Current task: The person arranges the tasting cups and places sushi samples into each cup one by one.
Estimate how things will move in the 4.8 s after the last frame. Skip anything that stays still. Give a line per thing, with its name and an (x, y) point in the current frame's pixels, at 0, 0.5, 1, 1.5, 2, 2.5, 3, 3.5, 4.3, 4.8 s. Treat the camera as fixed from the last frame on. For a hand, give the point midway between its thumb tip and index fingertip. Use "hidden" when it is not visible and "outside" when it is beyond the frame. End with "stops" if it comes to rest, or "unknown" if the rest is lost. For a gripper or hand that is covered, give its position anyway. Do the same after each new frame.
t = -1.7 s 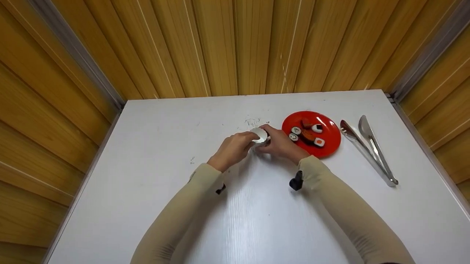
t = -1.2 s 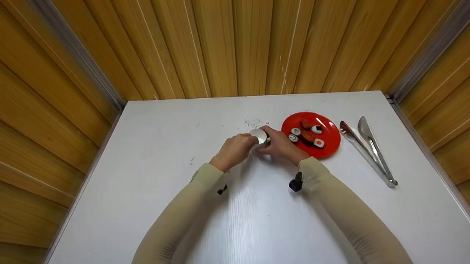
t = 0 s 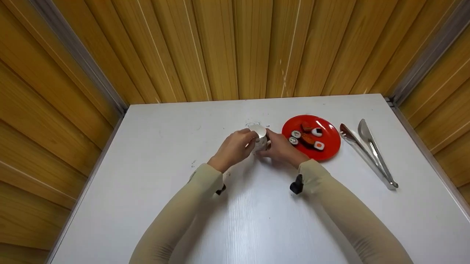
white paper tasting cup: (258, 134) (240, 127) (216, 126) (198, 130) (185, 133) (178, 137) stops
left hand: (259, 143) (245, 137) (220, 135) (204, 137) (191, 141) (183, 143) (181, 144) (182, 145) (194, 133) (213, 132)

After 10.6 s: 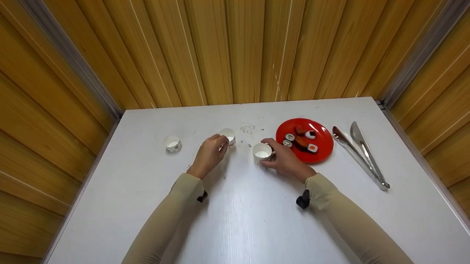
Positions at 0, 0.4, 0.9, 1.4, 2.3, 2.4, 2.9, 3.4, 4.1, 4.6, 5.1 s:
white paper tasting cup: (227, 137) (218, 138) (213, 139) stops
left hand: (232, 147) (222, 146) (218, 146) (218, 146) (217, 147) (217, 147) (218, 147) (220, 144) (232, 138) (253, 148) (266, 159)

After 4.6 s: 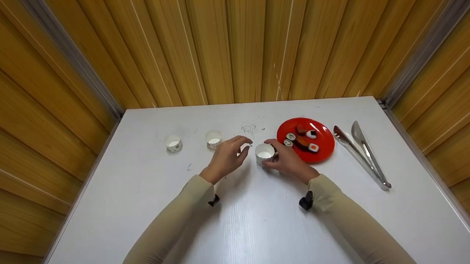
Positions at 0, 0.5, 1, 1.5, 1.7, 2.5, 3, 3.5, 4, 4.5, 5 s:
white paper tasting cup: hidden hidden hidden hidden hidden (270, 156) (270, 156) (270, 155) (269, 147) (261, 136) (252, 134)
left hand: (254, 148) (267, 158) (270, 163) (270, 166) (270, 167) (270, 167) (270, 167) (270, 166) (271, 157) (264, 147) (257, 143)

